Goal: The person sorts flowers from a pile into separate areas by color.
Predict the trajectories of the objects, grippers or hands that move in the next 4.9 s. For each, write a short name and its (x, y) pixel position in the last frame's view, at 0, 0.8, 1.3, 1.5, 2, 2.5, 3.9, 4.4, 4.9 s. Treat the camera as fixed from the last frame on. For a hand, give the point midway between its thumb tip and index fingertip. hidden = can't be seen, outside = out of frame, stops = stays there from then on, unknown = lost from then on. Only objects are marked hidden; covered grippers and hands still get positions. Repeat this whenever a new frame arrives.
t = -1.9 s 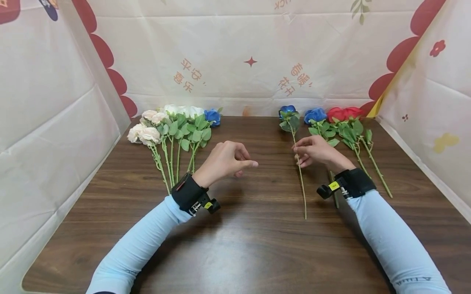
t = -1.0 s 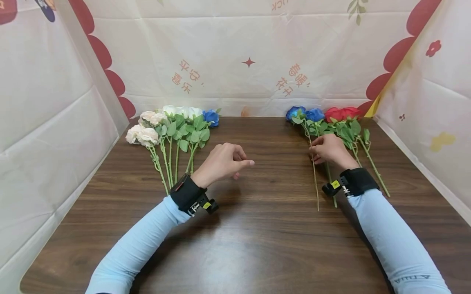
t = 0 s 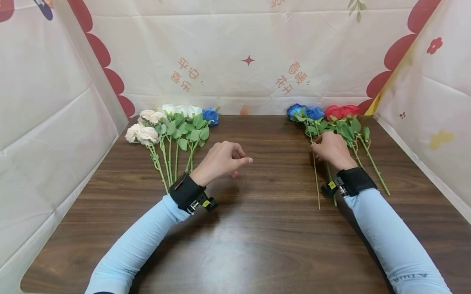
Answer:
blue rose with thick stem: (197, 142) (197, 142) (197, 142) (197, 142) (197, 137) (197, 138) (198, 138) (203, 138) (212, 142)
left hand: (255, 161) (243, 153) (220, 148) (210, 148) (201, 150) (199, 148) (196, 149) (199, 147) (219, 145)
right hand: (320, 147) (296, 145) (277, 155) (274, 159) (271, 160) stops

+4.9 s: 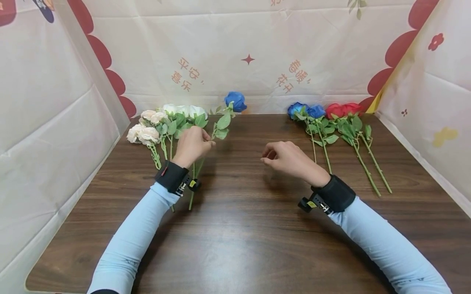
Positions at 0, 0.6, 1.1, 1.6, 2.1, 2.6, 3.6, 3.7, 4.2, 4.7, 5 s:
blue rose with thick stem: (211, 140) (234, 147) (246, 152) (249, 151) (250, 150) (253, 152) (306, 136) (310, 135) (318, 139) (319, 142) (319, 142)
left hand: (220, 144) (242, 151) (254, 157) (258, 157) stops
right hand: (269, 159) (258, 160) (255, 156) (255, 151) (256, 152) (257, 154) (311, 133) (316, 134) (324, 138) (324, 143) (324, 142)

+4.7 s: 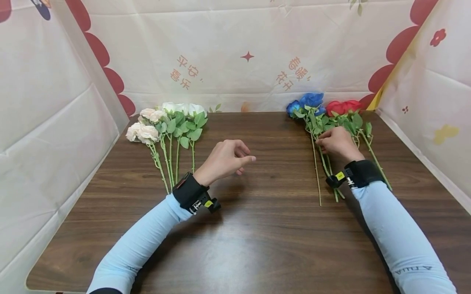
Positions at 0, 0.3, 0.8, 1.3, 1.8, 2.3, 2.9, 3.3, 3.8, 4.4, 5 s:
white rose with short stem: (193, 140) (193, 140) (193, 140) (193, 140) (193, 140) (193, 140) (193, 141) (193, 140) (195, 138) (208, 138) (231, 142)
left hand: (260, 157) (260, 157) (260, 158) (254, 156) (230, 150) (203, 150) (196, 149) (196, 149) (197, 148) (207, 148) (235, 152)
right hand: (324, 141) (324, 141) (324, 128) (292, 134) (267, 157) (261, 166) stops

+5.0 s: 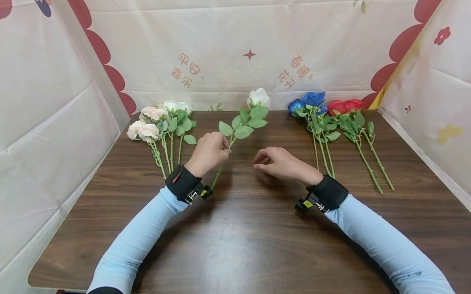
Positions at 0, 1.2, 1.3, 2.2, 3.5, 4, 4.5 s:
white rose with short stem: (233, 141) (255, 147) (254, 146) (275, 136) (290, 142) stops
left hand: (236, 151) (258, 158) (258, 157) (260, 155) (260, 160) stops
right hand: (261, 165) (256, 155) (257, 154) (278, 144) (299, 144) (299, 145) (302, 142)

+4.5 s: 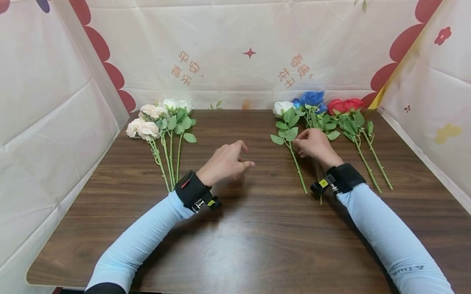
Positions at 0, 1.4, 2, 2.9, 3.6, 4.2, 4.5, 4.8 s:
white rose with long stem: (180, 140) (180, 140) (180, 139) (181, 139) (194, 136) (216, 139) (230, 143) (243, 146)
left hand: (258, 159) (190, 137) (189, 142) (189, 142) (197, 138) (220, 144) (238, 147) (250, 152)
right hand: (302, 141) (260, 163) (258, 165) (258, 164) (261, 161) (261, 159) (259, 155) (258, 153)

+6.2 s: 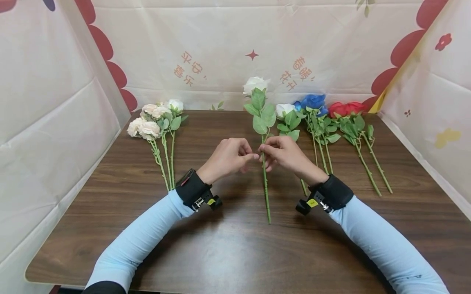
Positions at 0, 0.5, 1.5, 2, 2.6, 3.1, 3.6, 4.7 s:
white rose with long stem: (263, 146) (275, 150) stops
left hand: (262, 157) (260, 159) (258, 158) (258, 158) (238, 145) (197, 138) (183, 136) (184, 139)
right hand: (267, 151) (278, 151) (285, 148) (284, 148) (283, 145) (268, 152) (263, 157) (262, 159)

